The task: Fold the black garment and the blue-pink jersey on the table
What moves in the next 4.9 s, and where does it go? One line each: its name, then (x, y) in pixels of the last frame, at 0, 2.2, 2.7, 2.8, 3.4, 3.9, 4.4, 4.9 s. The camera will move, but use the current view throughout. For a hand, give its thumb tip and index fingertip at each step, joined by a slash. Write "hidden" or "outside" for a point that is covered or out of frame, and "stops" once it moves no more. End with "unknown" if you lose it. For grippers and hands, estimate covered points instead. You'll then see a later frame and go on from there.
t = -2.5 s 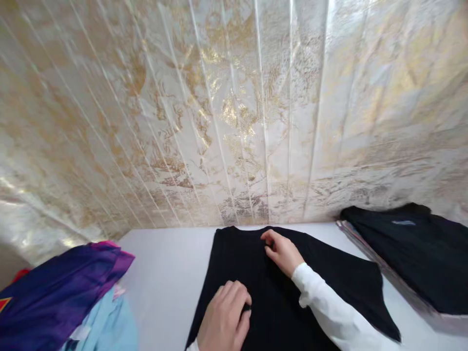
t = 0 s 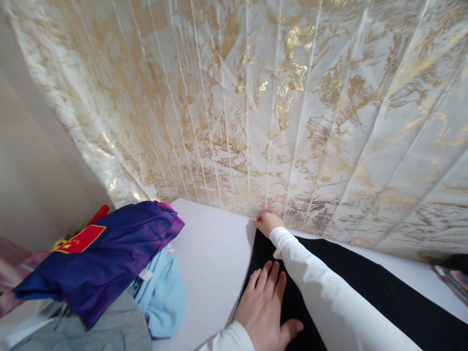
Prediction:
black T-shirt: (303, 312) outside outside outside (342, 345) outside (319, 335) (307, 341)
left hand: (305, 330)/(287, 273) outside outside outside/(316, 302) (344, 326)/(331, 280) (346, 328)/(339, 291) (321, 285)/(303, 248) (309, 264)/(313, 253)

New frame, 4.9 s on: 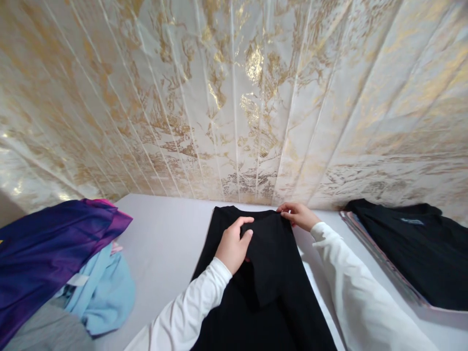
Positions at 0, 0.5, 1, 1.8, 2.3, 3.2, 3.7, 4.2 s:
black T-shirt: (256, 291) (253, 291) (250, 289) (250, 289) (247, 299) (245, 299) (245, 308) (246, 303)
left hand: (251, 231)/(255, 221) (242, 228)/(244, 223) (238, 227)/(236, 218) (241, 251)/(247, 237) outside outside outside (288, 326)/(287, 296)
right hand: (281, 214)/(276, 213) (279, 213)/(276, 211) (278, 212)/(276, 211) (280, 214)/(274, 211) outside/(293, 317) outside outside outside

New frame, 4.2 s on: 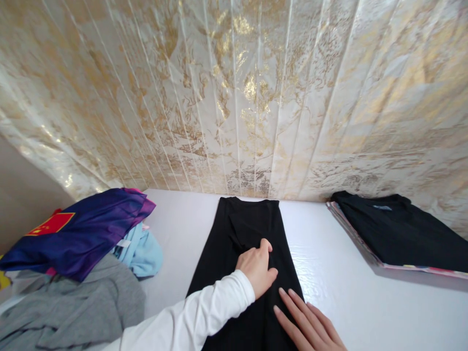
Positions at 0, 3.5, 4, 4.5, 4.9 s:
right hand: outside/(275, 312) (283, 229)/(286, 238) (283, 227)/(284, 233) (285, 228)/(282, 230) (288, 225)/(285, 227)

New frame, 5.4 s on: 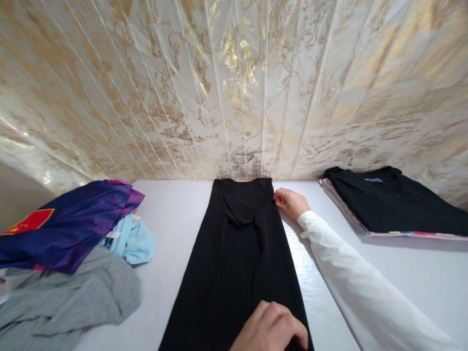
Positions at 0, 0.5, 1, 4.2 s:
left hand: outside/(296, 343) (311, 341)/outside (264, 350)/(269, 349) outside
right hand: (278, 200)/(275, 202) (280, 210)/(275, 207) (279, 259)/(270, 264) outside

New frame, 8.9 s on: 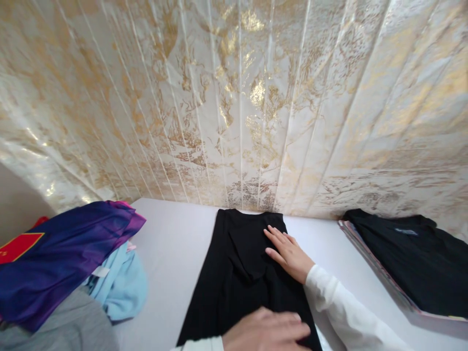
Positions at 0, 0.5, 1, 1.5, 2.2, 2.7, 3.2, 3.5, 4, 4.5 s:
black T-shirt: (249, 281) (254, 272) (253, 274) (250, 274) (245, 276) (251, 278) stops
left hand: (290, 338)/(299, 325) (249, 229)/(246, 230) (243, 227)/(244, 225) (239, 234)/(235, 234) (237, 234)/(234, 232) (258, 251)/(258, 236) (271, 268)/(265, 242) (289, 266)/(283, 240) (290, 278)/(288, 249) (290, 280)/(287, 250)
right hand: (270, 246)/(266, 229) (287, 219)/(274, 214) (275, 216)/(273, 216) (271, 220)/(267, 219) (266, 276)/(265, 275) (269, 236)/(261, 227) (273, 227)/(267, 214) (290, 220)/(278, 213) (284, 214)/(278, 215) (285, 217)/(277, 218)

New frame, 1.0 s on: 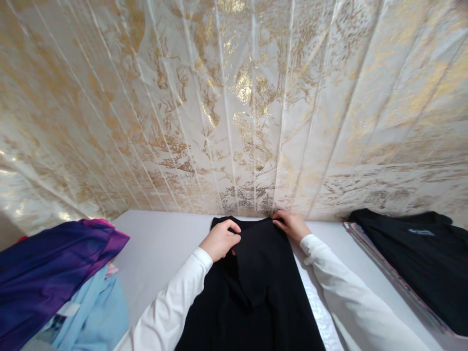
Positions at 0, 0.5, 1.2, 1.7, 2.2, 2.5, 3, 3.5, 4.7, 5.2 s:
black T-shirt: (252, 294) (248, 297) (243, 300) (250, 301) (249, 295) (249, 295) (249, 293) (249, 295) (242, 311) (242, 311)
left hand: (239, 239)/(240, 236) (235, 246)/(231, 246) (233, 247)/(230, 244) (257, 267)/(256, 248) (272, 289)/(265, 255) (293, 285)/(285, 252) (296, 300)/(291, 263) (295, 302)/(290, 264) (227, 253)/(225, 236) (209, 314)/(220, 276)
right hand: (274, 222)/(273, 222) (270, 229)/(265, 228) (266, 303)/(265, 301) (268, 247)/(259, 236) (272, 236)/(265, 221) (291, 226)/(278, 218) (284, 219)/(277, 221) (285, 223)/(277, 224) (246, 276)/(248, 246) (240, 329)/(226, 300)

